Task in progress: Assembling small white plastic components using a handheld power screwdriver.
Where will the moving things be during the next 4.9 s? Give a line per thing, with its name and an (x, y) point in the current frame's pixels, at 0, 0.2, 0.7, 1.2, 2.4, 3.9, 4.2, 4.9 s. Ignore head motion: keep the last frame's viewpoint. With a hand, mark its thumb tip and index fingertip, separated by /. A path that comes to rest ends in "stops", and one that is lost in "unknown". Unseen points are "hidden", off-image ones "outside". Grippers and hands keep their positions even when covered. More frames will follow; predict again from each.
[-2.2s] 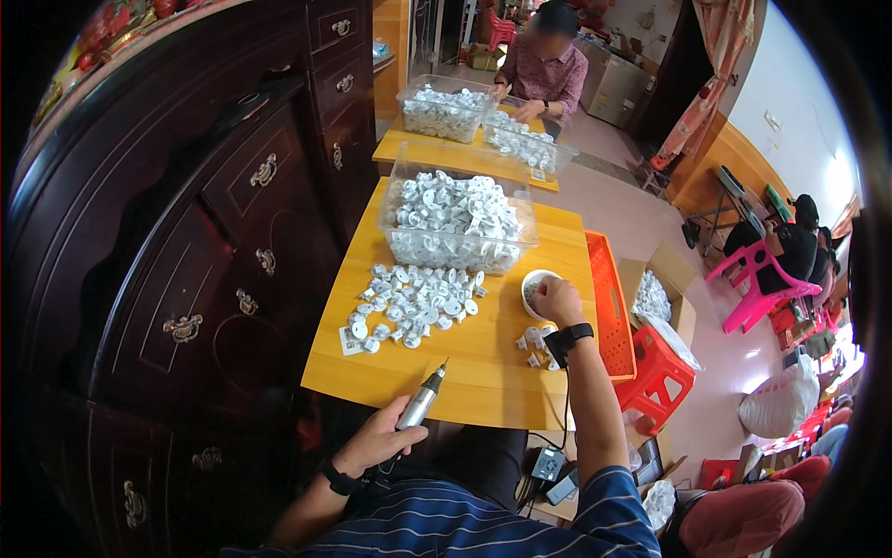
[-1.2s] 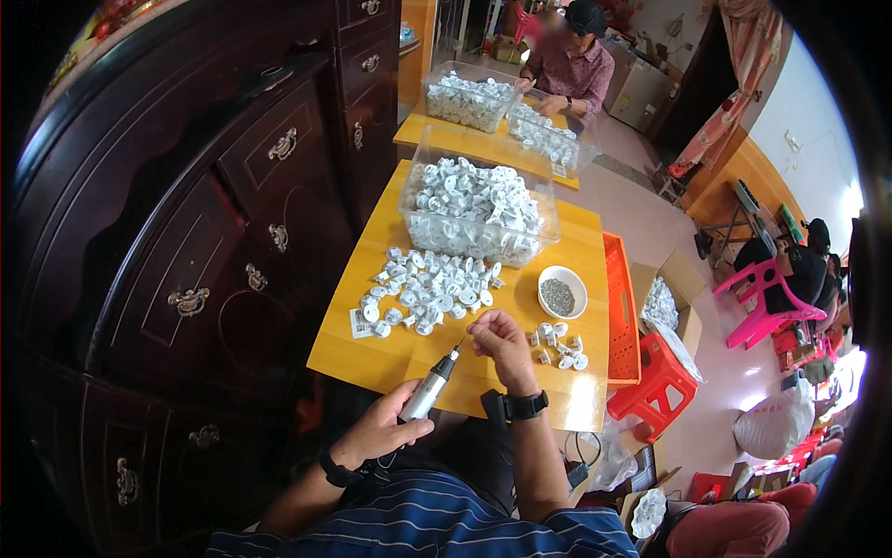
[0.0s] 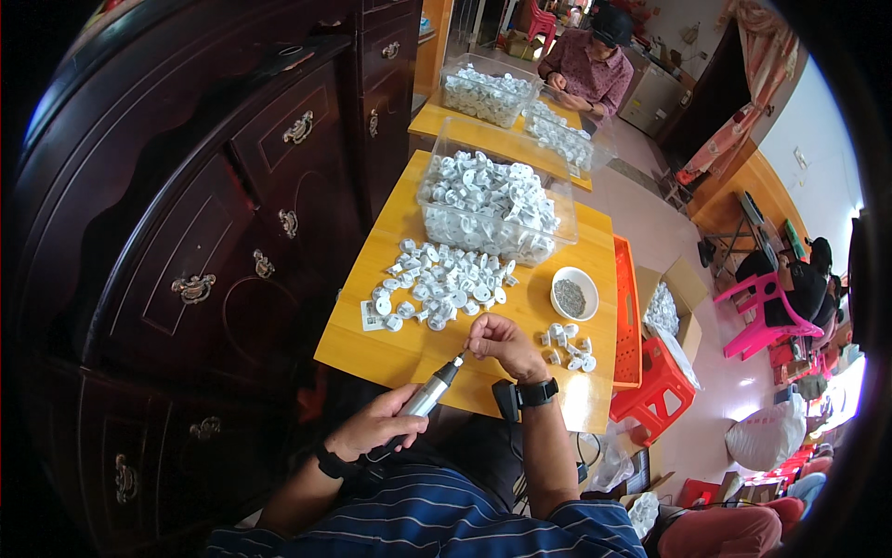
silver power screwdriver: (426, 395) (421, 396) (401, 393) (374, 385) (417, 402) (437, 386) stops
tiny metal screw: (466, 350) (461, 350) (431, 340) (398, 329) (457, 345) (476, 344) hidden hidden
left hand: (426, 424)/(436, 399) (408, 418)/(428, 402) (409, 426)/(408, 389) (385, 418)/(381, 379) (424, 436)/(423, 397) (440, 416)/(441, 375) stops
right hand: (471, 343)/(473, 336) (467, 345)/(469, 336) (438, 339)/(433, 321) (420, 322)/(426, 308) (476, 339)/(481, 324) (477, 339)/(474, 329) (475, 340)/(473, 330) (469, 347)/(470, 334)

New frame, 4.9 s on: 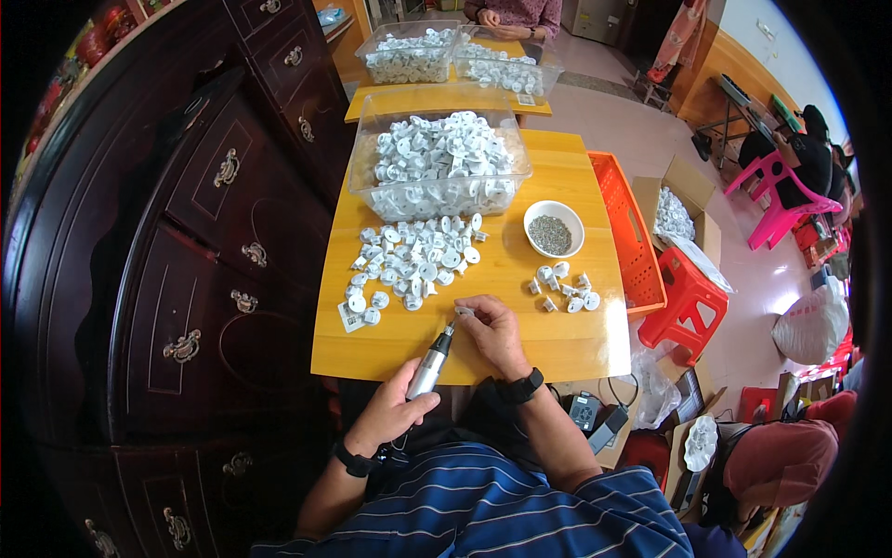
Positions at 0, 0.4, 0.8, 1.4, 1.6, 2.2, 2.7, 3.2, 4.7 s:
silver power screwdriver: (429, 368) (429, 365) (434, 361) (429, 380) (424, 380) (430, 371) (428, 372) (428, 374) (400, 386)
round white plastic component: (463, 311) (462, 312) (469, 307) (492, 313) (511, 309) (537, 298) stops
left hand: (438, 398)/(433, 360) (438, 390)/(438, 365) (439, 390)/(442, 361) (439, 409)/(437, 375) (436, 407)/(434, 373) (439, 400)/(438, 365) (441, 399)/(438, 369) (437, 403)/(439, 370) (408, 416)/(402, 369)
right hand: (461, 317)/(459, 304) (460, 316)/(457, 304) (465, 308)/(461, 298) (489, 308)/(485, 307) (508, 308)/(507, 300) (557, 227)/(558, 228) (549, 236)/(550, 234) (549, 233)/(553, 231) (438, 319)/(434, 314)

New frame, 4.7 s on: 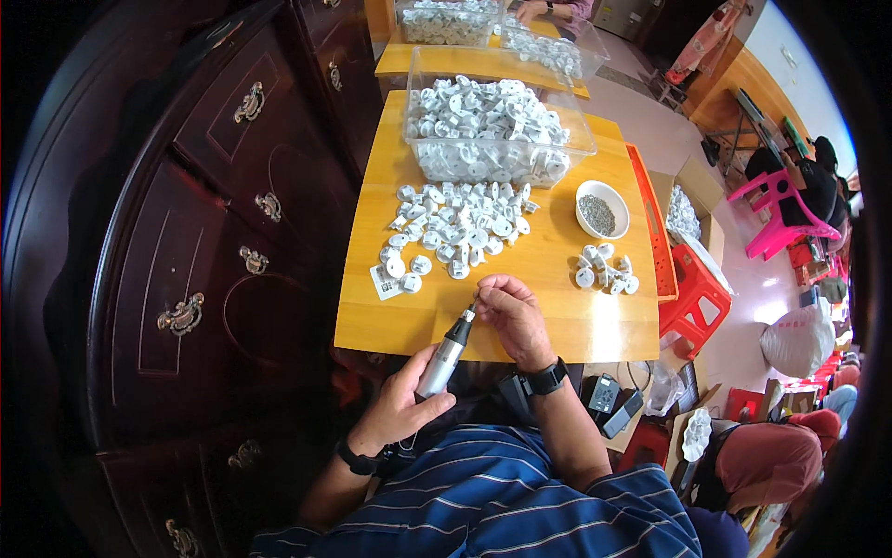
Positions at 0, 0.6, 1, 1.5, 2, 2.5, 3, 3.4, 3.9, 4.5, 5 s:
silver power screwdriver: (442, 363) (444, 370) (444, 364) (442, 364) (436, 358) (434, 358) (449, 353) (460, 351) (469, 347) stops
round white plastic component: (475, 257) (475, 257) (475, 257) (475, 257) (475, 257) (474, 251) (513, 273) (522, 276) (517, 278) (510, 282) (510, 283)
tiny metal screw: (477, 300) (476, 308) (475, 304) (472, 304) (467, 289) (467, 283) (485, 284) (499, 280) (511, 285) hidden hidden
left hand: (451, 397)/(444, 344) (452, 401)/(452, 359) (454, 394)/(449, 353) (454, 395)/(442, 348) (450, 390)/(436, 342) (448, 388)/(434, 339) (462, 387)/(448, 337) (473, 384)/(460, 334) (481, 382)/(469, 332) stops
right hand: (485, 290)/(481, 285) (486, 294)/(484, 289) (481, 293)/(480, 286) (479, 291)/(478, 281) (487, 277)/(481, 264) (474, 253)/(481, 247) (510, 273)/(509, 262) (518, 273)/(518, 265) (515, 279)/(512, 265) (505, 284)/(505, 272) (504, 283)/(503, 275)

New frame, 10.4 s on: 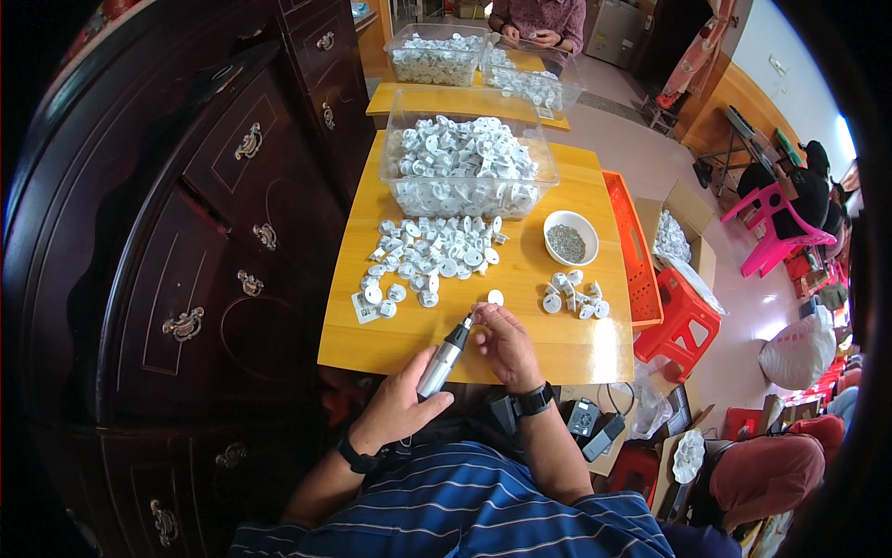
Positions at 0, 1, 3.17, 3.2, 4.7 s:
silver power screwdriver: (440, 365) (438, 387) (437, 373) (437, 371) (444, 364)
tiny metal screw: (475, 310) (482, 342) (480, 309) (479, 306) hidden
left hand: (450, 397)/(438, 347) (439, 421)/(437, 368) (443, 406)/(442, 360) (441, 404)/(441, 358) (452, 394)/(444, 351)
right hand: (490, 305)/(475, 308) (485, 338)/(484, 344) (495, 309)/(487, 310) (498, 306)/(491, 307) (481, 310)/(485, 308)

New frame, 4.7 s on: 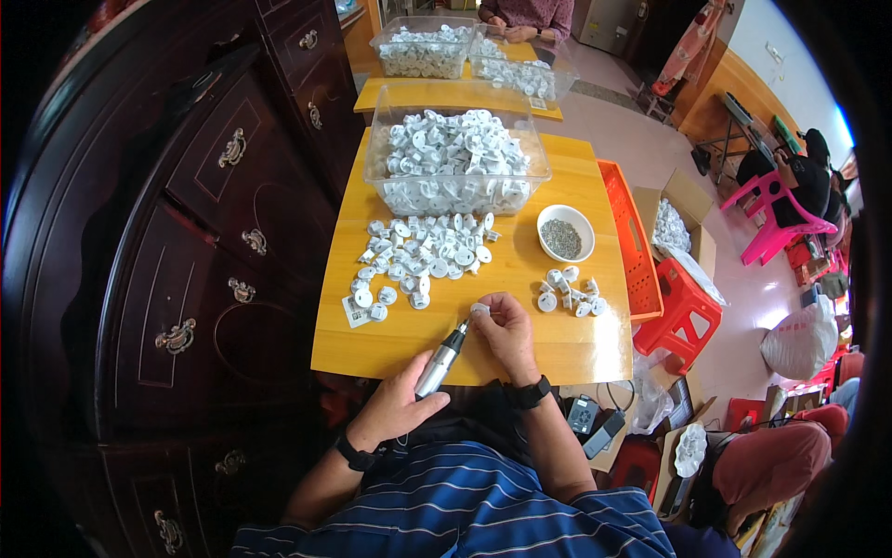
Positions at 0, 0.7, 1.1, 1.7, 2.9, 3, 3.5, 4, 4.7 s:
silver power screwdriver: (438, 367) (436, 366) (433, 369) (434, 364) (437, 370) (434, 370) (378, 353) (385, 347) (400, 376)
round white plastic component: (479, 311) (479, 311) (475, 313) (472, 310) (477, 317) (479, 316) (525, 301) stops
left hand: (446, 397)/(437, 353) (445, 395)/(436, 352) (442, 397)/(435, 355) (439, 391)/(437, 358) (443, 396)/(445, 366) (440, 399)/(441, 367) (391, 379)/(380, 342) (398, 372)/(386, 339) (411, 410)/(396, 359)
right hand: (475, 309)/(478, 306) (473, 312)/(475, 306) (472, 317)/(472, 306) (471, 317)/(471, 307) (473, 316)/(471, 310) (473, 317)/(470, 311) (524, 302)/(527, 293) (495, 314)/(496, 304) (439, 307)/(430, 308)

